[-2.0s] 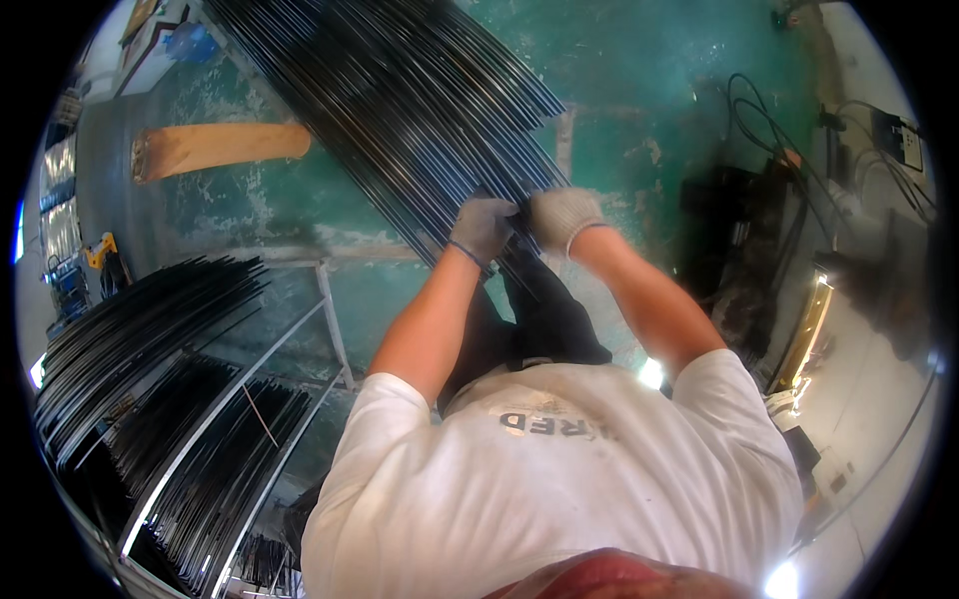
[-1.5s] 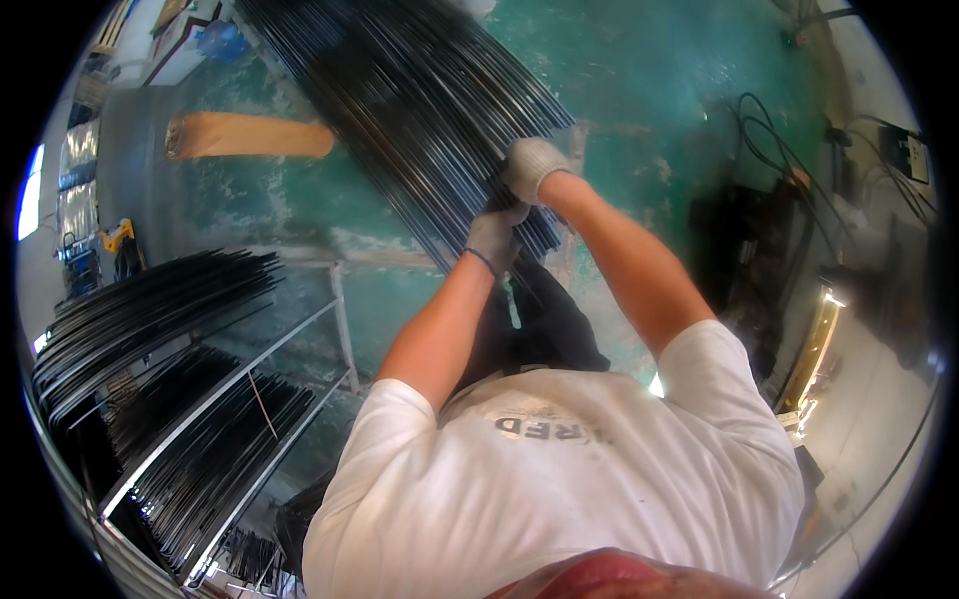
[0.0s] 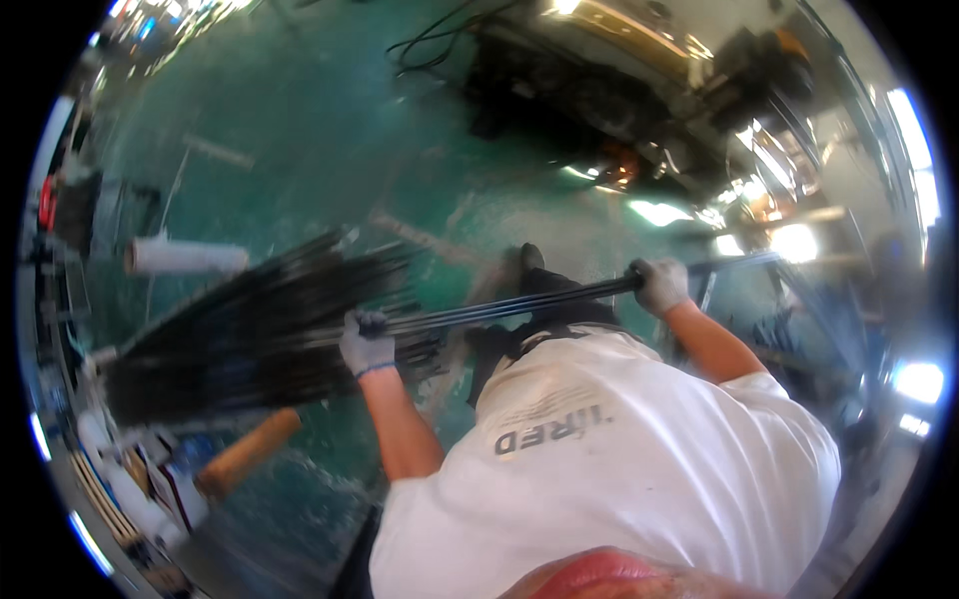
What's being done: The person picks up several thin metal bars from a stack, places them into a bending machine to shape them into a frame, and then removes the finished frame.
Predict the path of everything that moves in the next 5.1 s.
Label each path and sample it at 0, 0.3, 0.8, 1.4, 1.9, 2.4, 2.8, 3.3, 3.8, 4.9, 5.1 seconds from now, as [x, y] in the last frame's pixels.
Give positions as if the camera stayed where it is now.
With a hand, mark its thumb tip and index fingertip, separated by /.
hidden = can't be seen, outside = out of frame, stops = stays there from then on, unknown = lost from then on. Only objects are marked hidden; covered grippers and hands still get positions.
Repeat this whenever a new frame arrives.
bundle of thin black metal bars: [487, 311] [545, 274] [591, 126] [570, 28] [532, 52] [512, 99] [484, 85] [544, 1] [585, 8] [590, 12] [599, 12]
left hand: [348, 313]/[356, 316] [391, 273]/[400, 274] [430, 4]/[430, 3] outside outside [271, 22]/[281, 22] [285, 10]/[290, 12] outside outside outside outside
right hand: [641, 276]/[642, 274] [701, 231]/[699, 230] [760, 157]/[758, 146] [704, 54]/[696, 52] [653, 34]/[655, 39] [571, 8]/[572, 17] [560, 3]/[562, 12] [673, 2]/[672, 8] [712, 30]/[710, 35] [722, 58]/[720, 71] [720, 81]/[725, 84]

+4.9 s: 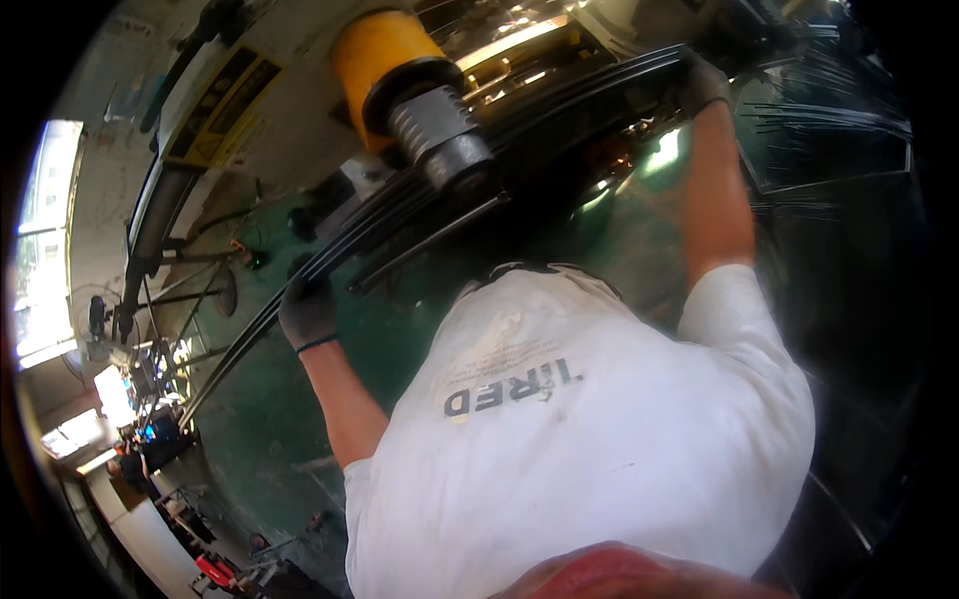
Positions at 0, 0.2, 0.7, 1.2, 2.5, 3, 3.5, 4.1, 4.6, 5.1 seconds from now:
bundle of thin black metal bars: [517, 123] [526, 114] [521, 124] [534, 122] [593, 94] [583, 93] [565, 97] [563, 106] stops
left hand: [299, 276]/[299, 258] [304, 276]/[299, 254] [314, 278]/[304, 254] [315, 266]/[306, 247] [400, 300]/[405, 298] [420, 289]/[421, 289] [408, 287]/[407, 289] [543, 290]/[529, 289] [511, 260]/[501, 260] [513, 236]/[519, 229]
right hand: [681, 49]/[678, 55] [684, 62]/[682, 54] [670, 46]/[658, 41] [664, 52]/[655, 55] [693, 39]/[683, 47] [684, 50]/[683, 61] [688, 39]/[678, 44] [681, 122]/[687, 129] [716, 249]/[716, 268] [687, 182]/[687, 190]

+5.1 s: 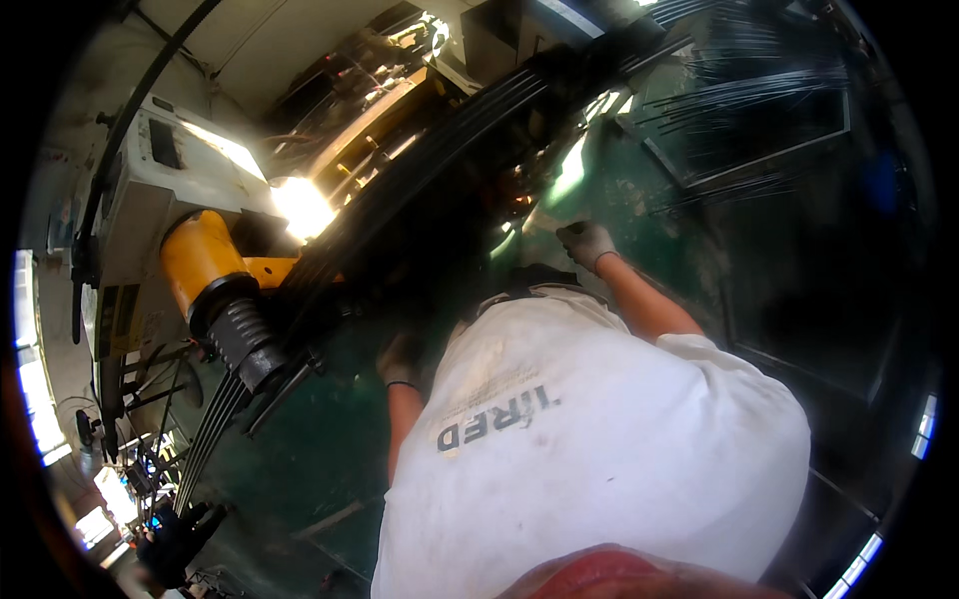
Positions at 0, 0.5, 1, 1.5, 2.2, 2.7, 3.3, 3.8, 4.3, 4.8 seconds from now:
bundle of thin black metal bars: [417, 162] [416, 145] [386, 165] [380, 180] [371, 180] [372, 198] [373, 188] [373, 189] [373, 213] [371, 218]
left hand: [397, 329]/[401, 321] [431, 335]/[439, 331] [364, 387]/[373, 375] [200, 482]/[203, 458] unknown
right hand: [561, 231]/[566, 238] [484, 93]/[468, 95] [467, 68]/[466, 80] [465, 69]/[468, 76] [460, 68]/[439, 74] [458, 70]/[460, 82] [468, 70]/[462, 78] [470, 70]/[464, 76] [472, 80]/[461, 87] [474, 87]/[461, 96]

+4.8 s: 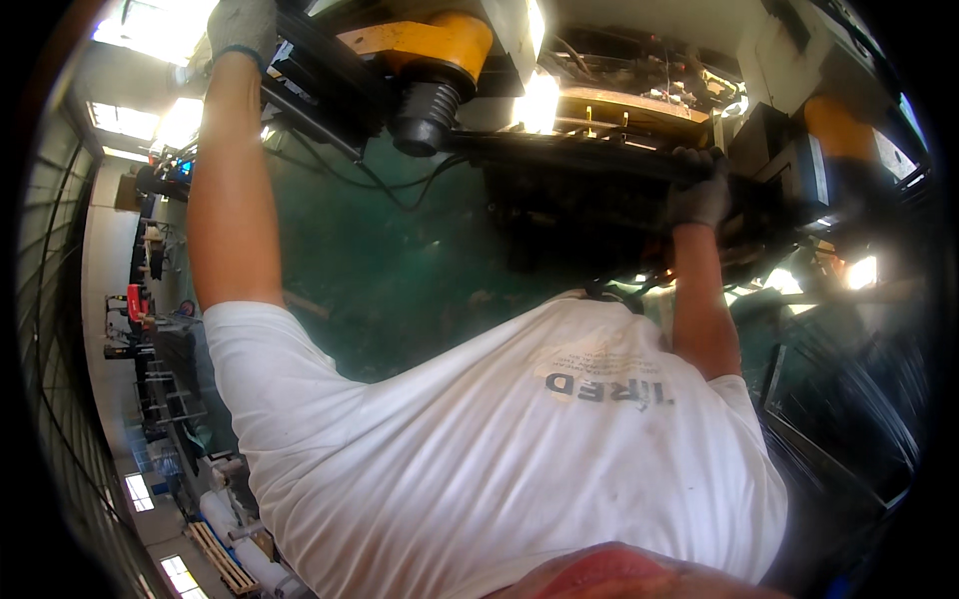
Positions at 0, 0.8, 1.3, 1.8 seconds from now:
bundle of thin black metal bars: [577, 154] [603, 151] [660, 281] [702, 487]
left hand: outside outside [175, 130]/[201, 136] [506, 270]/[521, 287]
right hand: [725, 155]/[711, 151] [722, 158]/[704, 150] [757, 280]/[739, 270] [798, 512]/[795, 506]

